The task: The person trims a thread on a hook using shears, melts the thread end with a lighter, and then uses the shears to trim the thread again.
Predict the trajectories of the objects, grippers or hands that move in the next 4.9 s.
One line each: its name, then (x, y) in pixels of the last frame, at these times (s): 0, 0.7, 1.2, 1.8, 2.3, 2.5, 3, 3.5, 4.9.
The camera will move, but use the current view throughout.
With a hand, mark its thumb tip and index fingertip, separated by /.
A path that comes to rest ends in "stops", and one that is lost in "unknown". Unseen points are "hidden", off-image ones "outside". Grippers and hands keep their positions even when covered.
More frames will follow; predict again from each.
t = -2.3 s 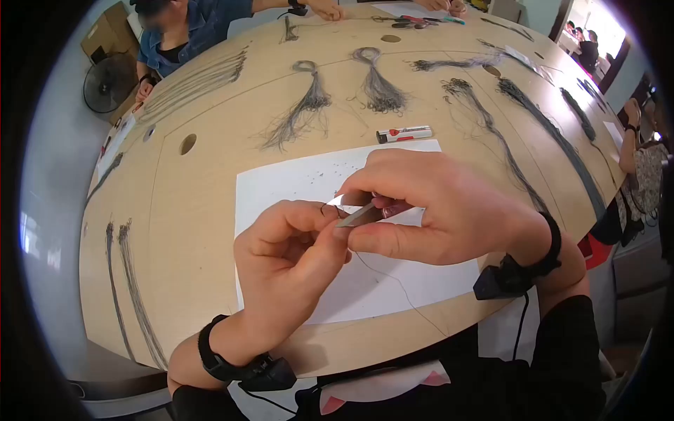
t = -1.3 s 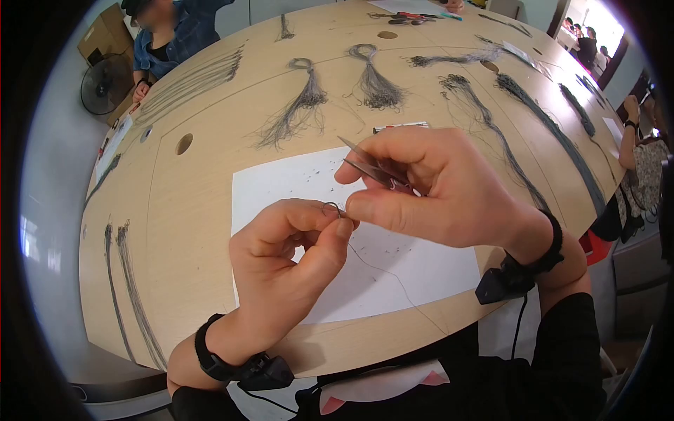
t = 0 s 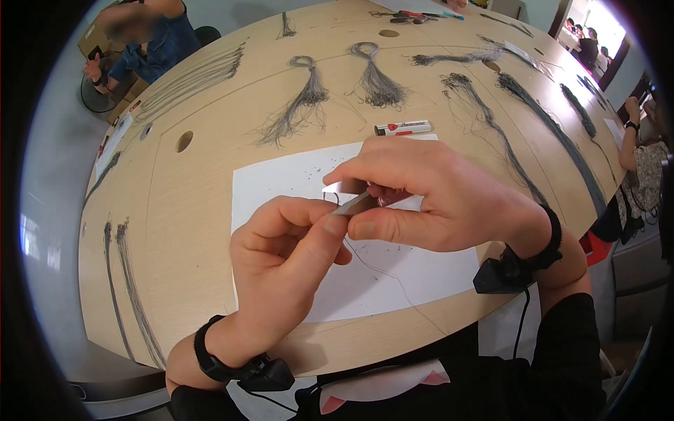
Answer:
fishing hook with thread: (334, 199) (328, 202) (337, 210) (337, 207) (339, 201) (334, 198) (338, 204) (339, 205) (344, 209)
pink thread shears: (371, 197) (365, 203) (370, 210) (387, 191) (394, 191) (381, 201) (372, 214) (366, 207) (396, 170)
left hand: (330, 224)/(334, 217) (336, 231)/(334, 220) (339, 236)/(339, 222) (344, 232)/(337, 225) (336, 231)/(331, 222) (331, 225)/(328, 220) (340, 238)/(335, 222) (343, 236)/(338, 227) (348, 234)/(338, 227)
right hand: (359, 230)/(358, 200) (362, 241)/(352, 202) (365, 251)/(350, 200) (366, 223)/(373, 199) (371, 236)/(369, 192) (369, 261)/(368, 204) (361, 260)/(353, 210) (362, 246)/(367, 207) (371, 214)/(373, 187)

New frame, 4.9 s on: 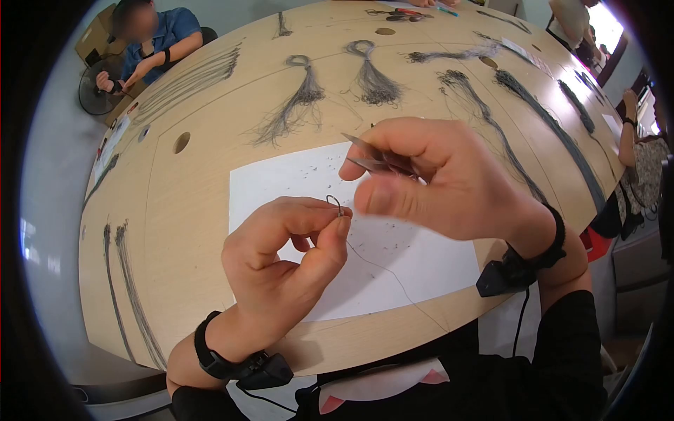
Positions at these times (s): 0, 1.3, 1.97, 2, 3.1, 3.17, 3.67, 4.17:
fishing hook with thread: (336, 203) (327, 194) (326, 186) (325, 185) (317, 179) stops
pink thread shears: (388, 162) (399, 156) (415, 189) stops
white and red lighter: (389, 128) (389, 128) (389, 128) (389, 128) (364, 183) (362, 185) (362, 190) (362, 192)
left hand: (341, 228)/(330, 221) (322, 215)/(335, 210) (324, 199)/(334, 204) (323, 198)/(334, 203) (313, 200)/(331, 200) (314, 201)/(332, 200) stops
right hand: (360, 206)/(364, 179) (366, 170)/(380, 172) (403, 128)/(399, 122) (402, 127)/(397, 122) (351, 132)/(361, 208) (350, 134)/(362, 210) (354, 144)/(358, 216) (355, 147)/(364, 217)

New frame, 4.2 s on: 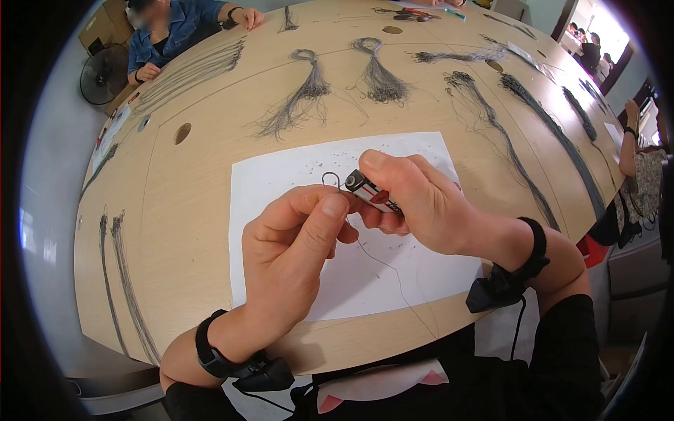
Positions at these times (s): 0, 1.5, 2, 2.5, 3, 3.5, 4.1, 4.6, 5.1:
fishing hook with thread: (334, 180) (340, 183) (338, 184) (337, 186) (346, 198) (385, 211) (346, 189) (352, 189) (344, 183)
white and red lighter: (376, 195) (376, 196) (374, 195) (389, 157) (398, 171) (413, 213) (400, 169) (391, 171) (415, 125)
left hand: (330, 204)/(348, 199) (333, 207)/(354, 200) (333, 206)/(352, 200) (332, 208)/(347, 205) (338, 218)/(352, 212) (378, 230)/(383, 227) (340, 208)/(356, 207) (347, 212)/(362, 207) (333, 201)/(353, 202)
right hand: (372, 148)/(375, 219) (368, 153)/(381, 214) (367, 152)/(380, 220) (365, 165)/(359, 192) (381, 188)/(374, 184) (392, 219)/(396, 206) (376, 187)/(369, 182) (384, 179)/(392, 163) (417, 133)/(423, 122)

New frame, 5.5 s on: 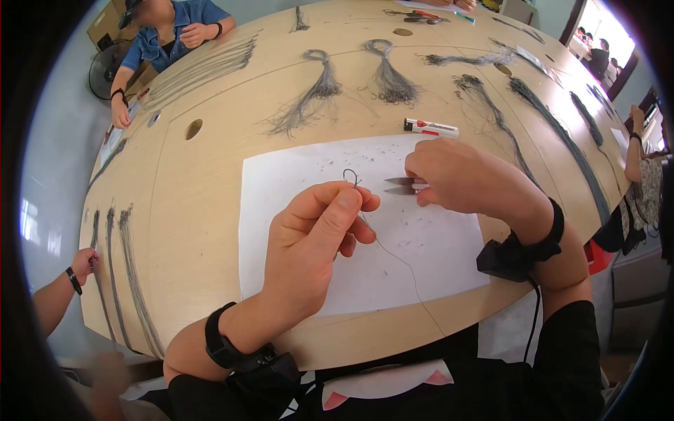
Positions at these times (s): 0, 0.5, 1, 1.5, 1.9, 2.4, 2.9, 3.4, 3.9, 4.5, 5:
fishing hook with thread: (352, 177) (346, 175) (368, 190) (351, 176) (356, 187) (346, 178) (333, 169) (335, 171) (323, 159) (331, 168) (338, 175)
pink thread shears: (418, 186) (398, 137) (397, 165) (383, 175) (377, 188) (434, 88) (376, 170) (397, 187) (387, 174) (382, 176) (365, 178)
left hand: (343, 194)/(362, 197) (337, 194)/(356, 194) (355, 210)/(368, 206) (342, 201)/(357, 194) (355, 201)/(365, 199) (342, 193)/(350, 194) (329, 184)/(340, 183) (331, 184)/(340, 183) (320, 177)/(334, 176) (325, 186)/(339, 184) (326, 192)/(345, 187)
right hand: (427, 196)/(427, 181) (396, 160)/(406, 149) (388, 197)/(379, 136) (380, 194)/(374, 166) (374, 196)/(376, 184) (420, 100)/(419, 95) (367, 180)/(371, 163) (367, 199)/(363, 178) (368, 195)/(357, 169) (361, 193)/(367, 168) (356, 205)/(359, 170)

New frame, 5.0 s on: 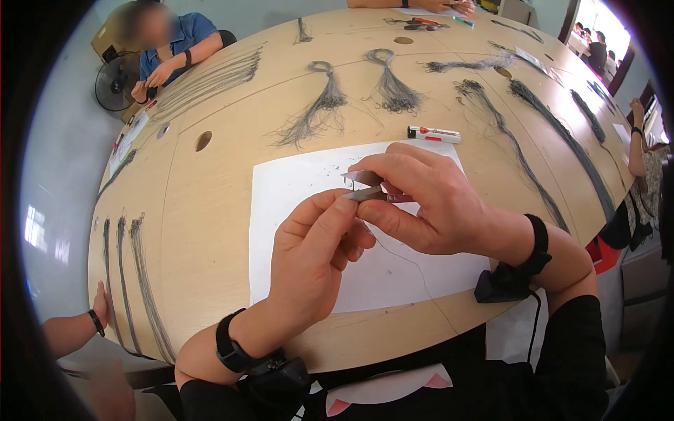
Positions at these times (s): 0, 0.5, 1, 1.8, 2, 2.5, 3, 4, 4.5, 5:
fishing hook with thread: (351, 184) (358, 191) (359, 195) (367, 193) (362, 191) (360, 190) (359, 193) (364, 194) (354, 190) (370, 200)
pink thread shears: (379, 187) (380, 194) (379, 198) (409, 191) (413, 187) (391, 193) (385, 196) (382, 200) (380, 201) (408, 199)
left hand: (340, 200)/(358, 195) (339, 202)/(357, 196) (342, 205)/(354, 200) (357, 210)/(366, 204) (356, 211)/(365, 202) (348, 208)/(364, 202) (344, 210)/(361, 205) (352, 214)/(362, 208) (351, 211)/(359, 203) (367, 220)/(370, 215)
right hand: (369, 211)/(371, 179) (371, 215)/(369, 178) (375, 217)/(370, 180) (388, 207)/(381, 185) (389, 201)/(385, 184) (377, 219)/(374, 174) (376, 219)/(373, 185) (380, 219)/(374, 185) (378, 219)/(376, 189) (390, 216)/(384, 193)

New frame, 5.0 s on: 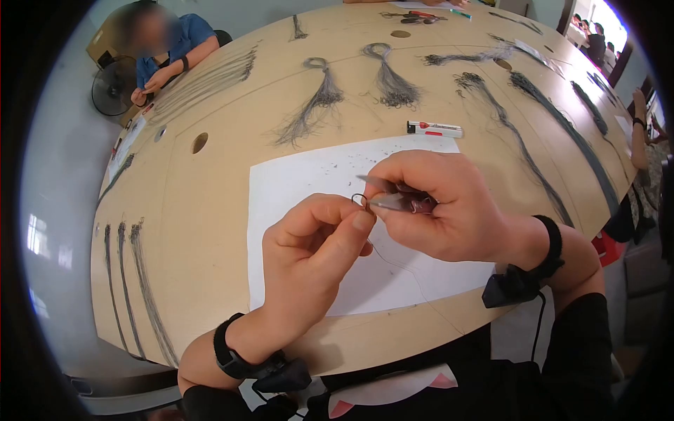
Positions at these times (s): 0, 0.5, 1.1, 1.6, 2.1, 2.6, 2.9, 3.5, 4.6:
fishing hook with thread: (361, 200) (350, 196) (354, 198) (346, 192) (342, 192) (356, 202) (356, 205) (354, 197) (360, 205)
pink thread shears: (402, 198) (383, 197) (380, 200) (378, 201) (375, 197) (400, 191) (405, 181) (402, 178) (399, 175)
left hand: (358, 221)/(362, 216) (341, 211)/(356, 206) (344, 215)/(356, 209) (343, 214)/(353, 206) (345, 213)/(349, 207) (358, 223)/(354, 220) (362, 228)/(355, 223) (354, 220)/(355, 216) (363, 223)/(374, 216)
right hand: (383, 217)/(376, 192) (367, 233)/(375, 195) (372, 224)/(373, 192) (372, 225)/(377, 196) (374, 219)/(384, 195) (378, 216)/(376, 201) (383, 202)/(378, 196) (376, 200)/(377, 192) (375, 199)/(376, 206)

